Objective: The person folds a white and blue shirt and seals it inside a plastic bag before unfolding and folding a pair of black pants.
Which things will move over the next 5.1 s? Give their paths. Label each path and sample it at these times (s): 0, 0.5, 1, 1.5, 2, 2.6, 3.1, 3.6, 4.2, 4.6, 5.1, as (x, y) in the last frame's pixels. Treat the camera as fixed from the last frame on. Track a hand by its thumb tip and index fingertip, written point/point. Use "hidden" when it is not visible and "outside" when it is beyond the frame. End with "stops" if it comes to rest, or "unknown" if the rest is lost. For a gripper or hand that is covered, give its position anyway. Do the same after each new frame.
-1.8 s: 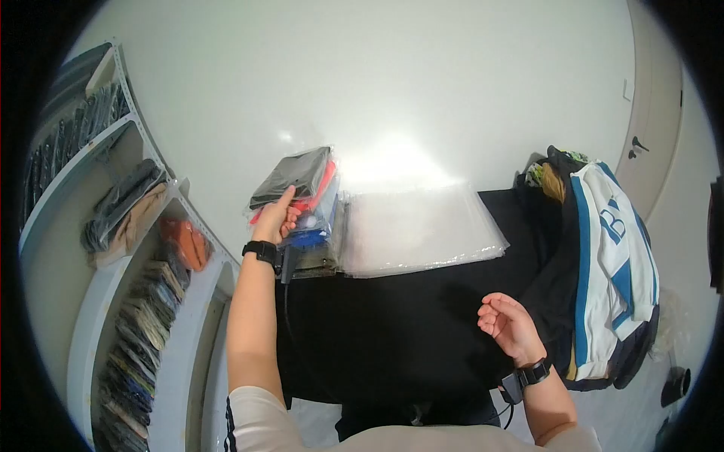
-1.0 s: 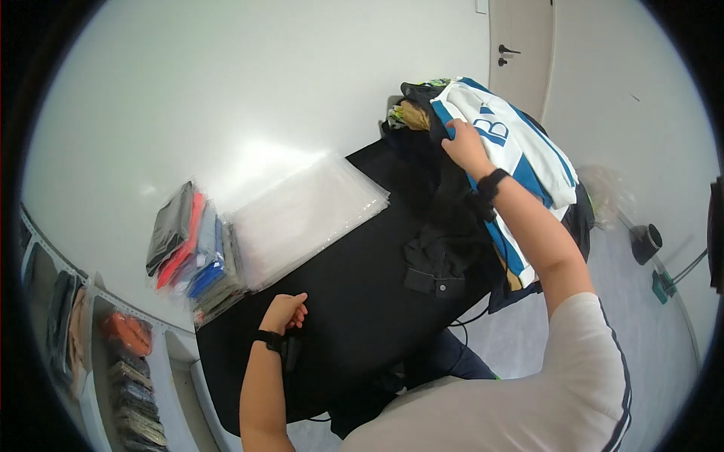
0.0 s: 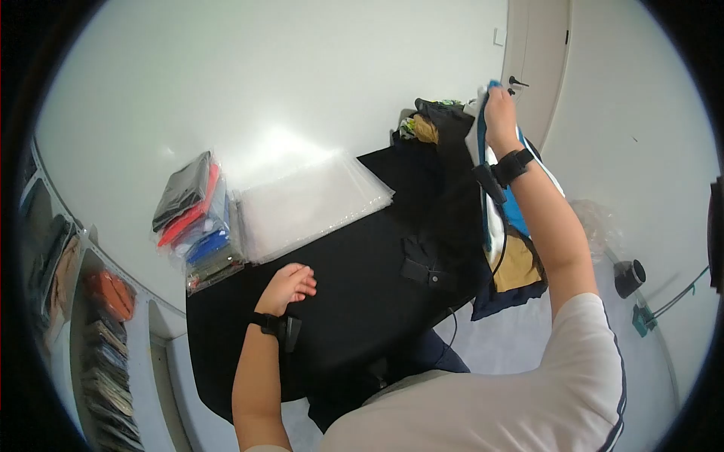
white and blue shirt: (506, 198) (367, 291) (351, 323) (332, 301) (313, 317) (353, 277) (362, 283) (337, 294) (325, 285) (342, 286) (337, 283)
left hand: (307, 268)/(310, 275) (297, 303)/(263, 278) (271, 342)/(269, 336) (212, 302)/(211, 289) (76, 265)/(67, 260) (243, 134)/(236, 129) (285, 217)/(283, 210) (248, 295)/(240, 284) (232, 273)/(228, 272) (242, 284)/(235, 283) (243, 284)/(235, 283)
right hand: (494, 91)/(483, 93) (314, 341)/(304, 331) (388, 273)/(390, 269) (429, 218)/(420, 215) (547, 235)/(532, 226) (506, 300)/(504, 299) (501, 275)/(501, 266) (320, 242)/(323, 232) (305, 181)/(310, 181) (351, 193)/(347, 183) (372, 170)/(372, 171)

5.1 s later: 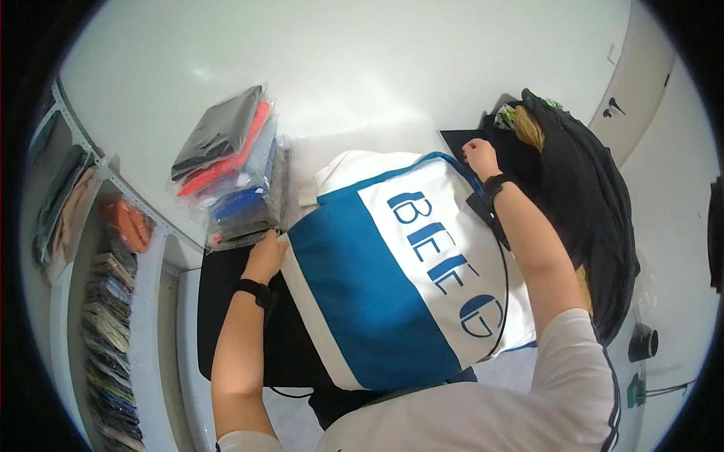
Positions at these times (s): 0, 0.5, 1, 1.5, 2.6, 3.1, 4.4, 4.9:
white and blue shirt: (396, 266) (409, 270) (422, 276) (426, 278) (425, 307) (434, 321) (428, 294) (431, 278)
left hand: (285, 244)/(275, 240) (284, 243)/(275, 239) (284, 243)/(275, 238) (282, 239)/(271, 231) (371, 395)/(373, 385) (325, 408)/(327, 395) (286, 341)/(307, 331) (313, 356)/(295, 348)
right hand: (465, 147)/(464, 148) (498, 173)/(502, 177) (522, 252)/(527, 265) (558, 245)/(559, 248) (541, 337)/(544, 329) (522, 360)/(526, 337) (565, 227)/(544, 226) (551, 283)/(548, 276)

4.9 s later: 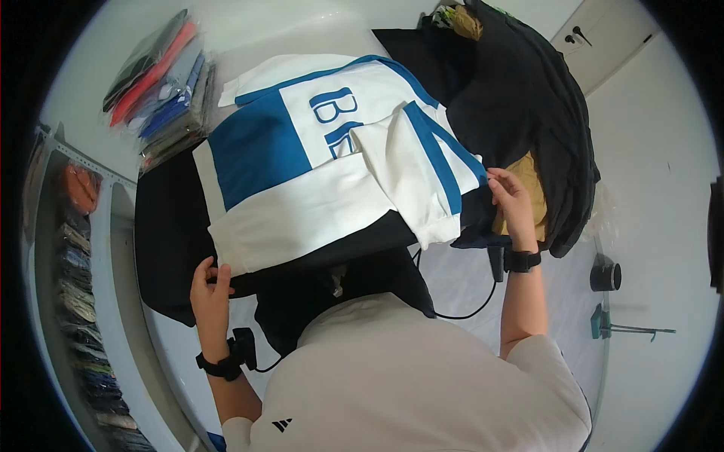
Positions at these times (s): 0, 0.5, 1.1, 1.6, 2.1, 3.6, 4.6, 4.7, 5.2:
white and blue shirt: (339, 164) (329, 169) (322, 160) (308, 160) (327, 160) (341, 164) (364, 138) (366, 140) (387, 148)
left hand: (226, 265)/(213, 261) (234, 254)/(215, 235) (184, 253)/(167, 235) (188, 229)/(184, 212) (201, 233)/(198, 228) (202, 241)/(192, 227) (333, 74)/(351, 60) (330, 76)/(345, 62) (277, 40)/(286, 26)
right hand: (492, 179)/(488, 172) (470, 175)/(477, 179) (477, 193)/(484, 188) (440, 145)/(435, 157) (460, 154)/(457, 160) (471, 200)/(478, 198) (465, 192)/(474, 179) (466, 192)/(476, 177) (468, 200)/(478, 176)

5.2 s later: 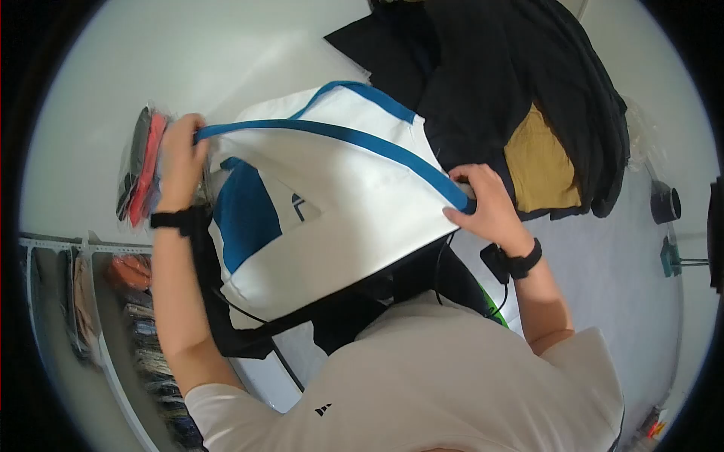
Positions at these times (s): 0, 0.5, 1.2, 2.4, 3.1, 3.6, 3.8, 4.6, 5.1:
white and blue shirt: (334, 198) (311, 232) (276, 240) (292, 214) (285, 210) (289, 249) (306, 240) (298, 248) (309, 252)
left hand: (201, 140)/(200, 126) (238, 318)/(235, 298) (221, 332)/(222, 317) (210, 226)/(208, 213) (201, 224)/(199, 213) (201, 276)/(206, 265) (198, 236)/(203, 223) (235, 302)/(223, 269) (251, 370)/(252, 344)
right hand: (453, 210)/(457, 178) (457, 215)/(458, 199) (456, 218)/(458, 208) (307, 152)/(305, 134) (308, 54)/(302, 61) (372, 178)/(364, 172) (317, 145)/(320, 127) (386, 115)/(359, 121) (401, 119)/(394, 124)

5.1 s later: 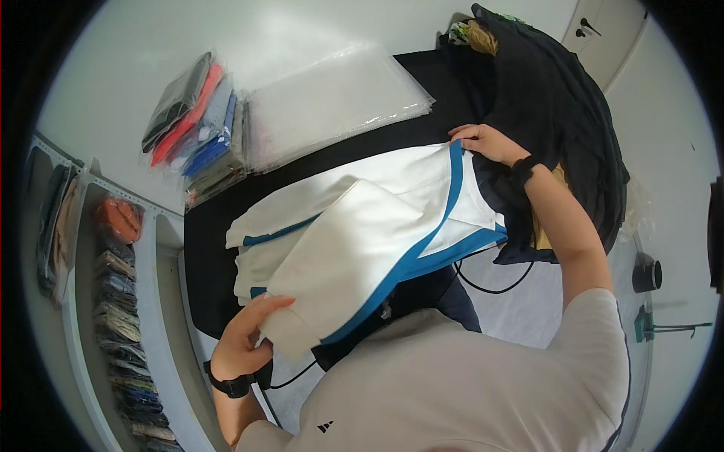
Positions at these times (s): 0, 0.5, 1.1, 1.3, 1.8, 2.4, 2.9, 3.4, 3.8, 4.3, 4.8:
white and blue shirt: (368, 232) (350, 227) (358, 226) (353, 229) (344, 232) (350, 230) (345, 233) (340, 236) (311, 252) (289, 257) (292, 258)
left hand: (276, 342)/(292, 310) (209, 254)/(216, 245) (234, 238)/(231, 241) (230, 240)/(226, 254) (240, 237)/(250, 244) (247, 246)/(256, 248) (243, 239)/(254, 240) (234, 257)/(242, 270) (236, 286)/(235, 272) (225, 290)/(224, 284) (230, 262)/(245, 272)
right hand: (459, 144)/(452, 147) (457, 150)/(455, 153) (451, 146)/(455, 151) (454, 145)/(451, 129) (345, 259)/(337, 219) (345, 260)/(338, 222) (346, 259)/(338, 223) (346, 259)/(337, 224) (266, 304)/(246, 268) (246, 272)/(248, 252) (272, 296)/(250, 259)

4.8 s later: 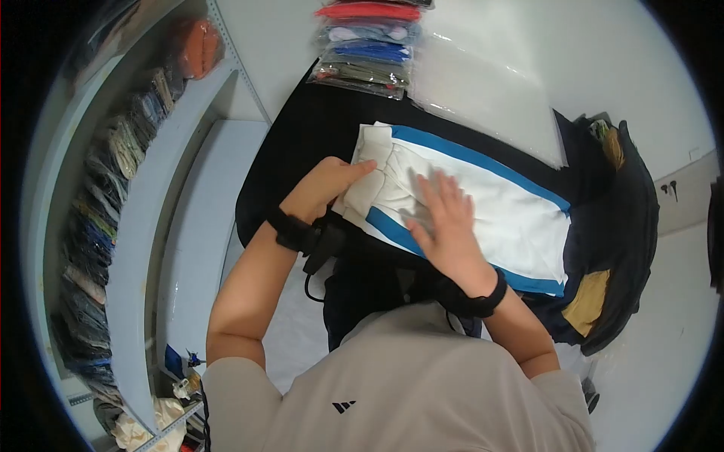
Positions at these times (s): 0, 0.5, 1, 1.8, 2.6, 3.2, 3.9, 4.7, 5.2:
white and blue shirt: (458, 209) (481, 213) (486, 218) (532, 232) (521, 227) (569, 248) (551, 247) (544, 235) (545, 240)
left hand: (376, 166)/(372, 186) (403, 159)/(401, 161) (391, 153)/(387, 162) (508, 221)/(516, 198) (473, 199)/(457, 193) (580, 246)/(568, 219) (549, 275)/(554, 249) (535, 281)/(546, 263) (554, 226)/(547, 222)
right hand: (405, 229)/(416, 180) (439, 235)/(451, 201) (444, 240)/(455, 207) (526, 210)/(512, 198) (510, 245)/(524, 223) (573, 264)/(561, 244) (577, 287)/(563, 281) (556, 276)/(563, 254) (550, 276)/(558, 255)

